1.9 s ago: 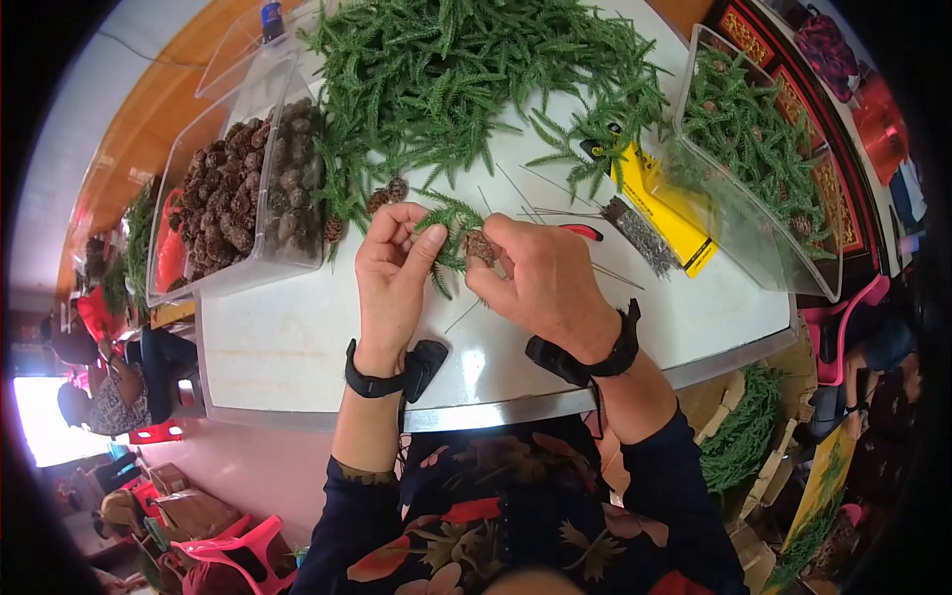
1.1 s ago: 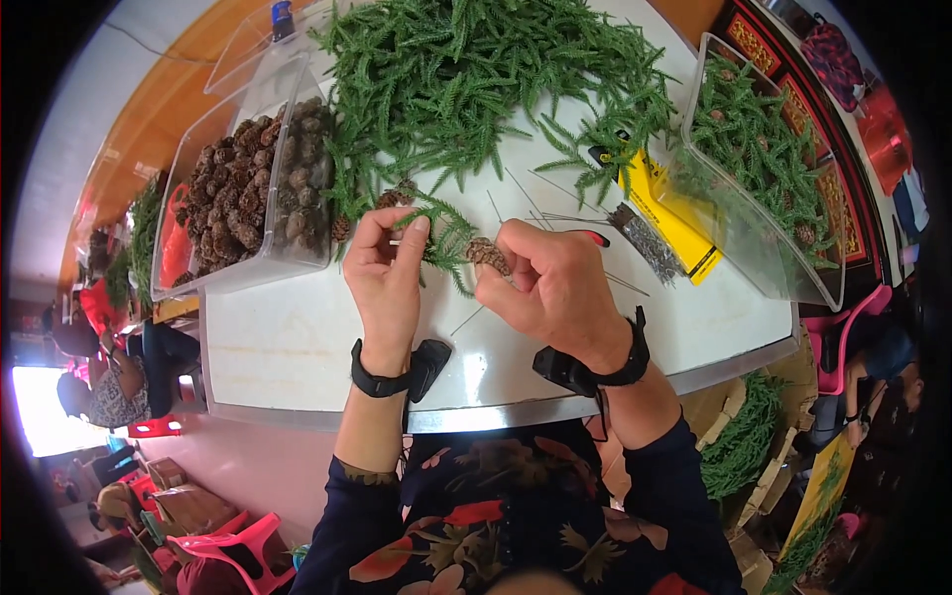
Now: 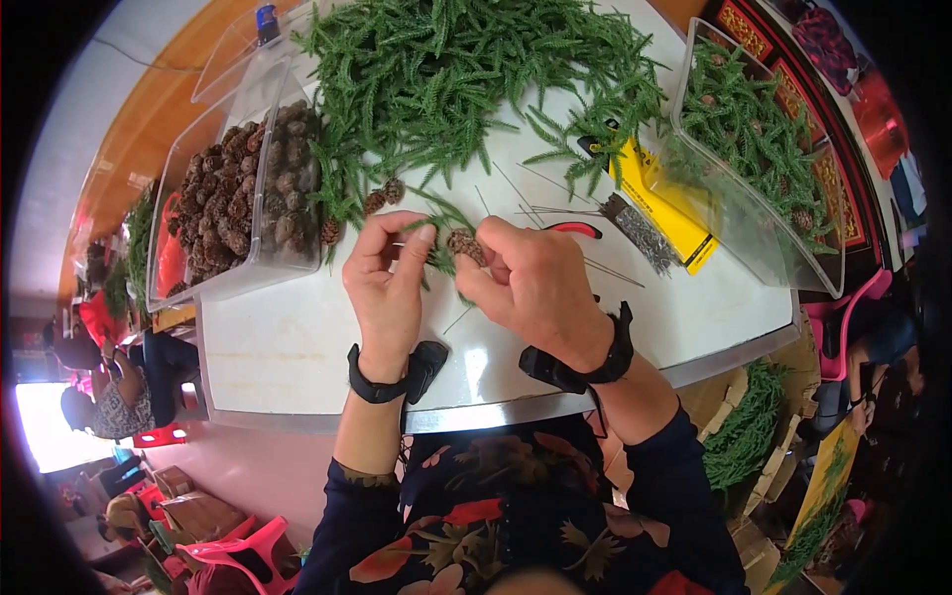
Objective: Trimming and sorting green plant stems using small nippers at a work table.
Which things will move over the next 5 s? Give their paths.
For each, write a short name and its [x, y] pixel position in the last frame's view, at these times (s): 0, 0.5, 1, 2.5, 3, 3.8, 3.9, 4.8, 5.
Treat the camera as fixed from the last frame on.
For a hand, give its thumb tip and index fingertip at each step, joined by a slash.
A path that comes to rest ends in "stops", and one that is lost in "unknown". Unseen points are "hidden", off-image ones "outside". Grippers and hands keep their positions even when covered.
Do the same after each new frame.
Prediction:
green artificial pine sprig: [440, 238] [446, 233] [422, 293] [484, 420] [482, 432] [480, 404] [488, 418] [490, 420] [490, 439]
small wired pine cone: [464, 245] [453, 238] [426, 318] [486, 413] [476, 424] hidden hidden hidden hidden
left hand: [425, 229]/[417, 222] [426, 228]/[429, 214] [408, 298]/[409, 285] [478, 392]/[489, 384] [473, 399]/[484, 395] [486, 401]/[482, 391] [488, 404]/[488, 393] [499, 409]/[501, 406] [490, 408]/[494, 406]
right hand: [470, 260]/[497, 264] [456, 255]/[479, 259] [430, 331]/[446, 324] [483, 390]/[490, 381] [497, 390]/[482, 394] [522, 397]/[509, 381] [524, 403]/[501, 383] [523, 410]/[519, 393] [513, 411]/[501, 395]

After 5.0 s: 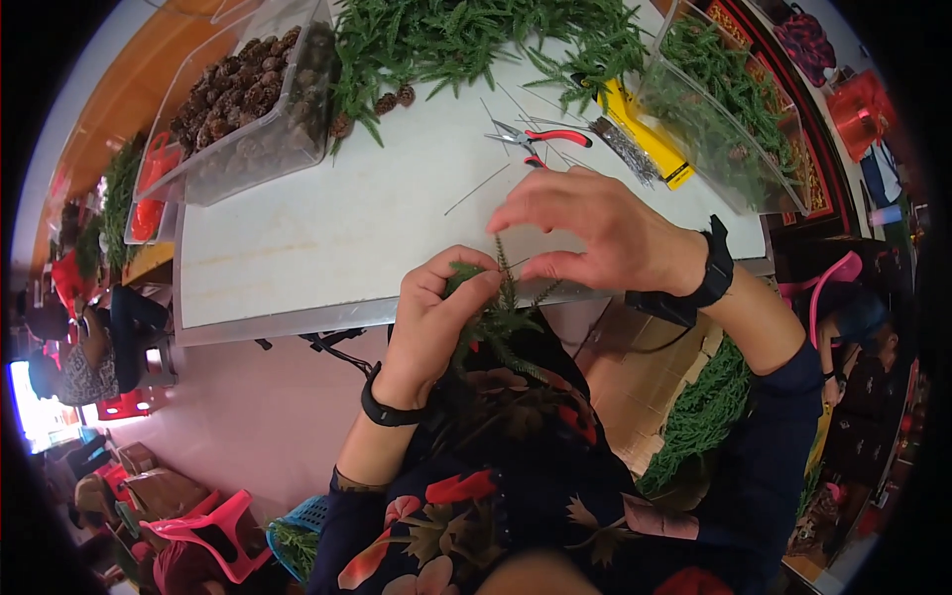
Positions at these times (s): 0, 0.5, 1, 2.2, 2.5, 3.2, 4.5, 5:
green artificial pine sprig: [494, 312] [487, 301] [498, 325] [469, 295] [458, 295] [452, 316] [457, 287] [457, 285]
small wired pine cone: hidden hidden [473, 320] [439, 294] [431, 288] [423, 298] hidden hidden
red and black needle-nose pliers: [534, 146] [534, 146] [534, 146] [533, 146] [529, 144] [497, 239] [502, 250] [507, 248]
left hand: [495, 275]/[498, 275] [496, 277]/[498, 276] [490, 280]/[499, 279] [447, 261]/[452, 252] [429, 247]/[443, 241] [426, 253]/[443, 262] [436, 252]/[440, 242] [436, 252]/[441, 239]
right hand: [524, 263]/[514, 240] [532, 278]/[514, 262] [527, 267]/[504, 261] [556, 171]/[557, 130] [551, 179]/[547, 139] [529, 251]/[499, 232] [522, 274]/[523, 260] [522, 271]/[529, 254]

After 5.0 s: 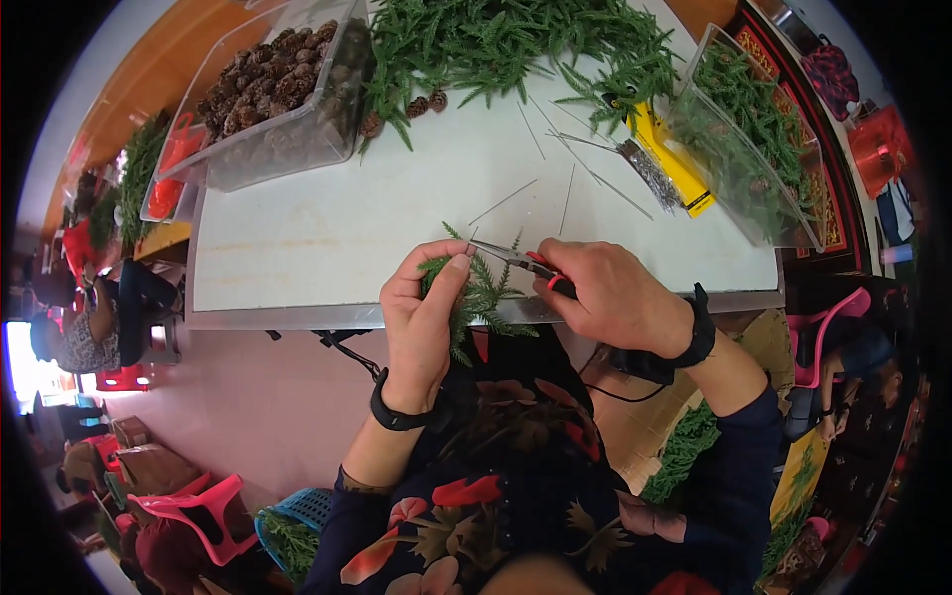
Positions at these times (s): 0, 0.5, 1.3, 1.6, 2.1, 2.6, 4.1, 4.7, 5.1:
green artificial pine sprig: [479, 296] [480, 293] [493, 308] [491, 304] [493, 310] [493, 292] [488, 300] [484, 310] [490, 324]
red and black needle-nose pliers: [533, 265] [531, 264] [520, 259] [518, 257] [516, 251] [529, 254] [558, 250] [547, 253] [540, 260]
left hand: [461, 262]/[466, 249] [462, 257]/[469, 246] [482, 266]/[490, 260] [478, 262]/[484, 258] [486, 260]/[495, 260] [488, 255]/[490, 254] [480, 251]/[487, 250] [456, 247]/[467, 247] [470, 264]/[482, 259]
right hand: [543, 288]/[551, 272] [539, 294]/[550, 278] [531, 288]/[538, 273] [528, 279]/[539, 261] [546, 254]/[549, 239] [552, 275]/[552, 252] [601, 241]/[590, 210] [557, 277]/[559, 242] [550, 280]/[550, 245]

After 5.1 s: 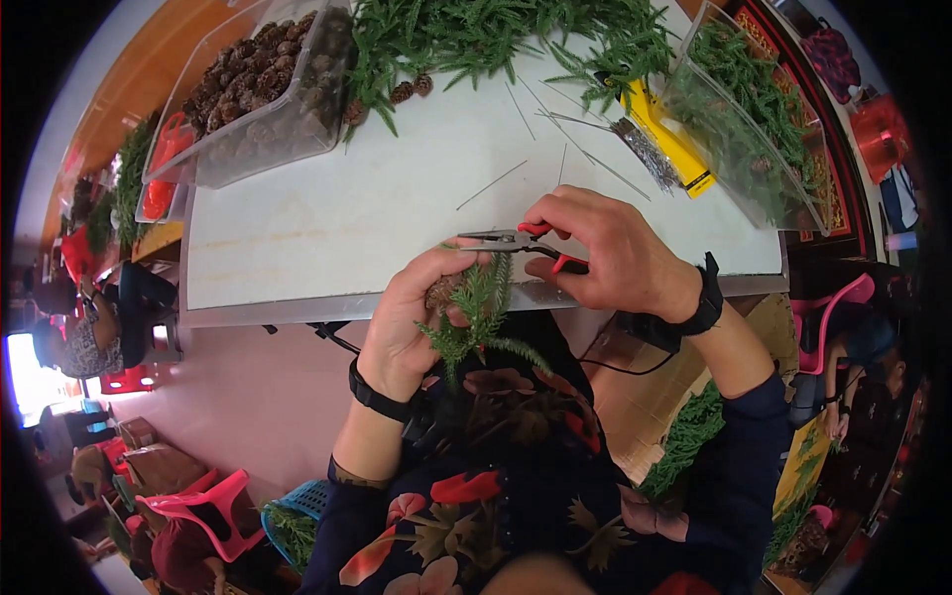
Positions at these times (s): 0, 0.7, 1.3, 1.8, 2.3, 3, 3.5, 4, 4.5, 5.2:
green artificial pine sprig: [479, 312] [480, 299] [471, 288] [476, 289] [482, 298] [492, 304] [487, 298] [487, 296] [490, 298] [495, 306]
red and black needle-nose pliers: [530, 244] [557, 227] [529, 247] [522, 249] [522, 251] [519, 253] [546, 241] [537, 238] [517, 251] [521, 256]
left hand: [456, 250]/[469, 245] [466, 243]/[472, 239] [456, 238]/[460, 235] [464, 245]/[467, 240] [477, 253]/[483, 248] [479, 252]/[485, 252] [483, 253]/[487, 247] [475, 244]/[481, 240] [481, 252]/[488, 250] [489, 255]/[494, 258]
right hand: [540, 265]/[539, 229] [572, 238]/[577, 196] [532, 290]/[545, 277] [522, 291]/[534, 276] [522, 294]/[525, 277] [528, 277]/[546, 252] [544, 284]/[554, 261] [535, 282]/[551, 263] [515, 287]/[543, 272] [527, 283]/[544, 265]

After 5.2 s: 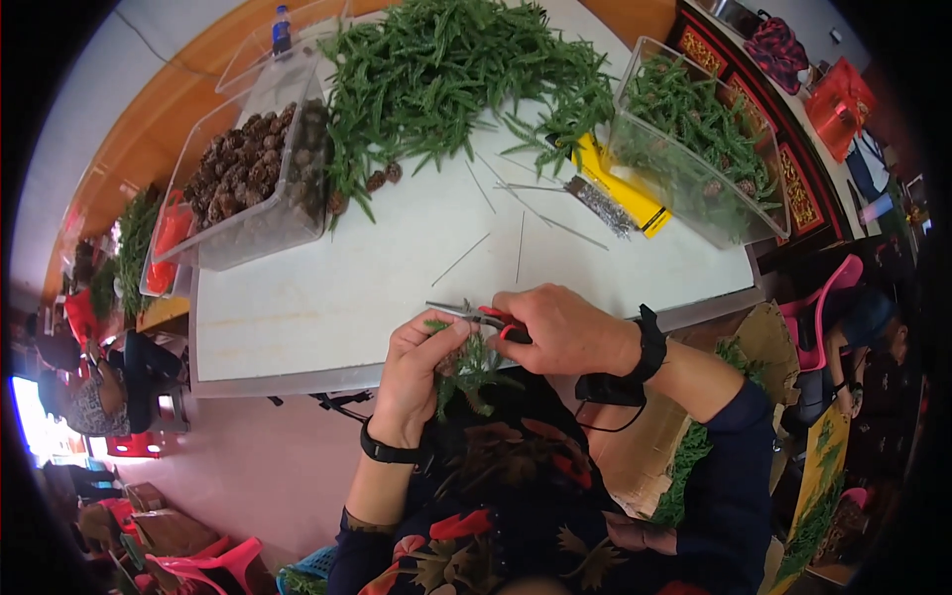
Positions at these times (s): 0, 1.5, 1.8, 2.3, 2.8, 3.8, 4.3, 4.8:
green artificial pine sprig: [472, 366] [469, 358] [479, 361] [476, 346] [490, 348] [487, 355] [485, 361] [479, 354]
red and black needle-nose pliers: [491, 320] [502, 302] [510, 303] [509, 301] [522, 304] [507, 274] [477, 328] [519, 303]
left hand: [461, 322]/[466, 324] [464, 304]/[475, 308] [478, 311]/[486, 313] [477, 310]/[481, 311] [491, 299]/[497, 303] [485, 318]/[488, 319] [479, 313]/[484, 313] [467, 307]/[472, 306]
right hand: [499, 343]/[513, 325] [511, 333]/[519, 315] [520, 318]/[530, 298] [519, 328]/[536, 320] [522, 342]/[527, 320] [509, 297]/[513, 284] [504, 304]/[506, 289] [529, 330]/[532, 301]

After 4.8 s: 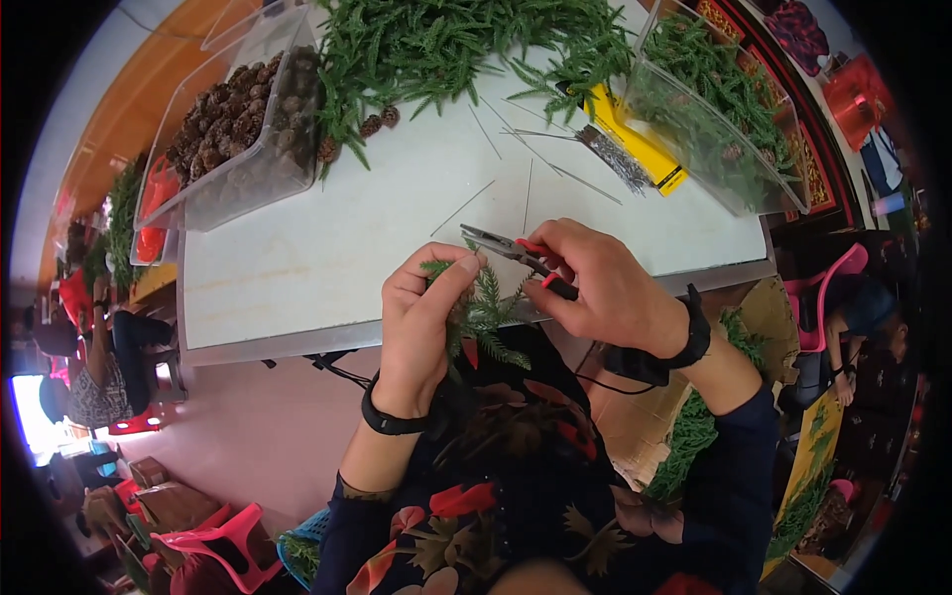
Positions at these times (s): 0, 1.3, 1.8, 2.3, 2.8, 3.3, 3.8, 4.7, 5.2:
green artificial pine sprig: [482, 312] [495, 329] [496, 336] [494, 344] [494, 337] [500, 335] [502, 339] [496, 324] [481, 307]
red and black needle-nose pliers: [527, 257] [525, 280] [527, 288] [529, 282] [533, 284] [536, 289] [534, 292] [531, 282] [526, 253]
left hand: [470, 260]/[475, 259] [493, 282]/[504, 275] [498, 288]/[507, 282] [495, 289]/[508, 280] [496, 302]/[504, 282] [502, 299]/[507, 294] [505, 298]/[510, 293] [497, 292]/[502, 284] [486, 265]/[494, 258]
right hand: [537, 287]/[541, 256] [540, 306]/[548, 288] [540, 309]/[552, 296] [551, 297]/[545, 267] [558, 287]/[550, 250] [555, 298]/[550, 265] [549, 310]/[551, 286] [548, 297]/[560, 274] [539, 270]/[548, 250]

